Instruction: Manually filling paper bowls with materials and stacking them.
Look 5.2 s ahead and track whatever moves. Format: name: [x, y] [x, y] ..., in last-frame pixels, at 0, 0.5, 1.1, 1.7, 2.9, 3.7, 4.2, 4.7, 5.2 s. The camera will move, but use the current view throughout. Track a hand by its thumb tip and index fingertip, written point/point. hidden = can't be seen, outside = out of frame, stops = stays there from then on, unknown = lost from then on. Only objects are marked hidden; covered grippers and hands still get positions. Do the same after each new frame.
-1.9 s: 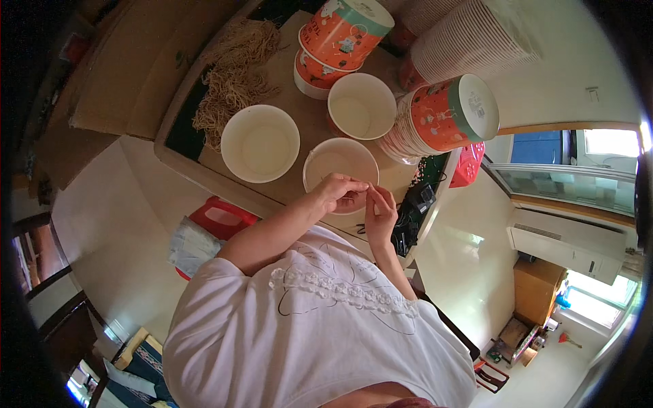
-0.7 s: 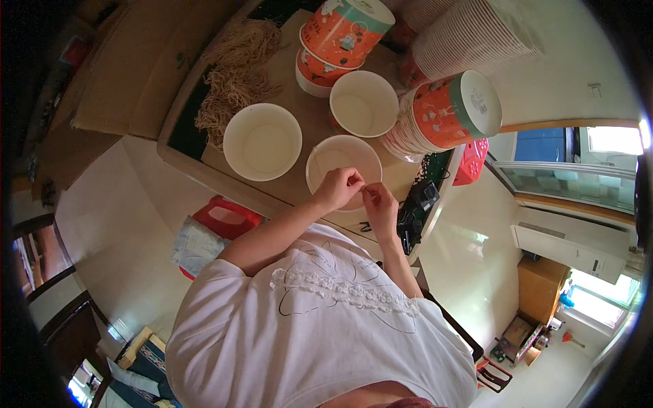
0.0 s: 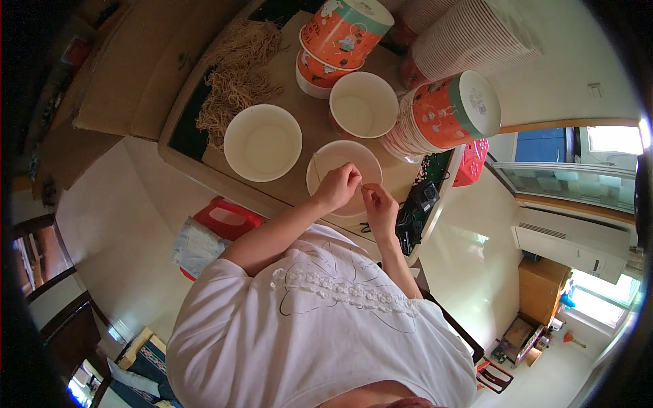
orange printed paper bowl: [344, 176] [340, 184] [340, 185] [340, 185] [336, 198] [410, 181] [505, 78] [484, 85] [464, 78]
piece of tan twine: [360, 186] [365, 186] [362, 193] [362, 190] [371, 223] [359, 191] hidden hidden hidden
left hand: [359, 179]/[355, 178] [361, 182]/[360, 181] [357, 192]/[355, 190] [361, 184]/[355, 183] [364, 247]/[360, 246] [356, 202]/[358, 190] [452, 90]/[453, 87] [436, 99]/[440, 93] [438, 151]/[440, 146]
right hand: [366, 193]/[367, 191] [367, 194]/[368, 191] [368, 197]/[368, 196] [366, 195]/[367, 193] [376, 205]/[376, 202] [451, 219]/[448, 216] [513, 124]/[514, 121] [492, 120]/[492, 115] [490, 138]/[482, 134]

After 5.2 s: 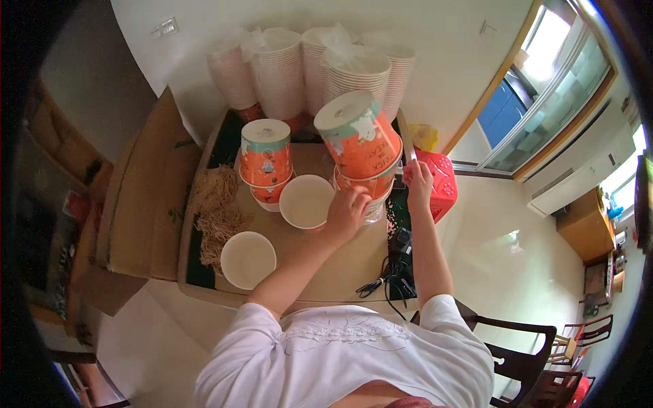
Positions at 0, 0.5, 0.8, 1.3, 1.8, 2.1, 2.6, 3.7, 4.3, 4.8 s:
orange printed paper bowl: [358, 136] [336, 154] [310, 158] [350, 138] [371, 138] [370, 136] [371, 148] [357, 173] [368, 162] [368, 162]
orange printed paper bowl: [248, 260] [248, 260] [248, 260] [248, 260] [248, 260] [248, 260] [248, 260] [290, 260] [312, 258] [301, 258]
left hand: [368, 204]/[366, 200] [379, 213]/[380, 206] [346, 186]/[315, 166] [345, 148]/[322, 121] [370, 142]/[368, 117] [372, 136]/[375, 114] [370, 166]/[379, 146] [312, 283]/[313, 276] [229, 262]/[226, 263] [175, 234]/[177, 235]
right hand: [413, 161]/[407, 163] [385, 176]/[381, 180] [394, 158]/[388, 161] [408, 144]/[402, 145] [393, 191]/[389, 193] [371, 199]/[366, 198] [370, 213]/[372, 208] [352, 159]/[349, 144] [344, 254]/[341, 232] [341, 251]/[335, 242]

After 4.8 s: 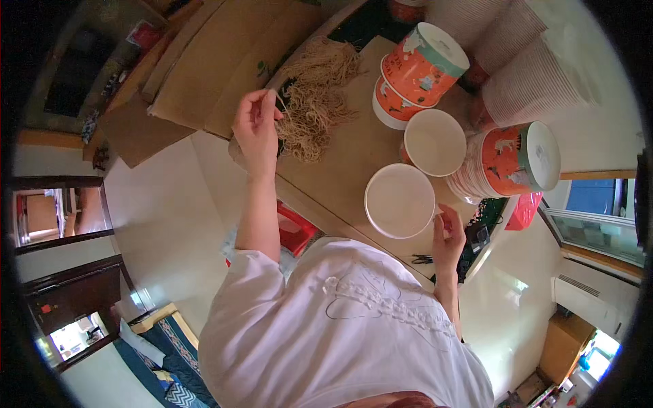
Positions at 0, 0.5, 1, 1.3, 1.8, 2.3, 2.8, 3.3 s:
piece of tan twine: [280, 102] [342, 152] [399, 203] [426, 228] [418, 224] [420, 226] [417, 226] [423, 228]
left hand: [269, 97]/[271, 99] [385, 255]/[385, 250] [417, 239]/[422, 228] [420, 230]/[422, 226] [409, 221]/[409, 217] [416, 226]/[414, 222] [416, 222]/[411, 232] [417, 234]/[415, 229]
right hand: [440, 219]/[441, 207] [449, 210]/[444, 216] [452, 220]/[451, 211] [436, 231]/[437, 223] [427, 228]/[427, 227] stops

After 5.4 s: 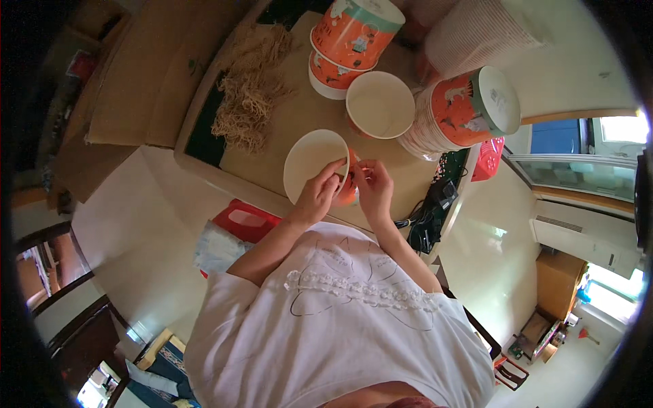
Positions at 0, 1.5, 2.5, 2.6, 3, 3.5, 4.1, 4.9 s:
orange printed paper bowl: [320, 170] [347, 167] stops
piece of tan twine: [351, 170] [369, 173] [372, 171] [371, 171] [367, 169] [369, 170] [363, 171] [361, 171]
left hand: [339, 181]/[344, 160] [369, 168]/[364, 169] [368, 165]/[366, 172] [368, 165]/[366, 171] [364, 169]/[366, 173] [365, 171]/[368, 174] [359, 170]/[356, 168] [361, 166]/[356, 170]
right hand: [356, 167]/[357, 166] [377, 174]/[377, 172] [377, 175]/[378, 170] [376, 177]/[376, 168] [376, 175]/[373, 167] [374, 173]/[374, 172] [369, 177]/[371, 175] [367, 177]/[366, 176]

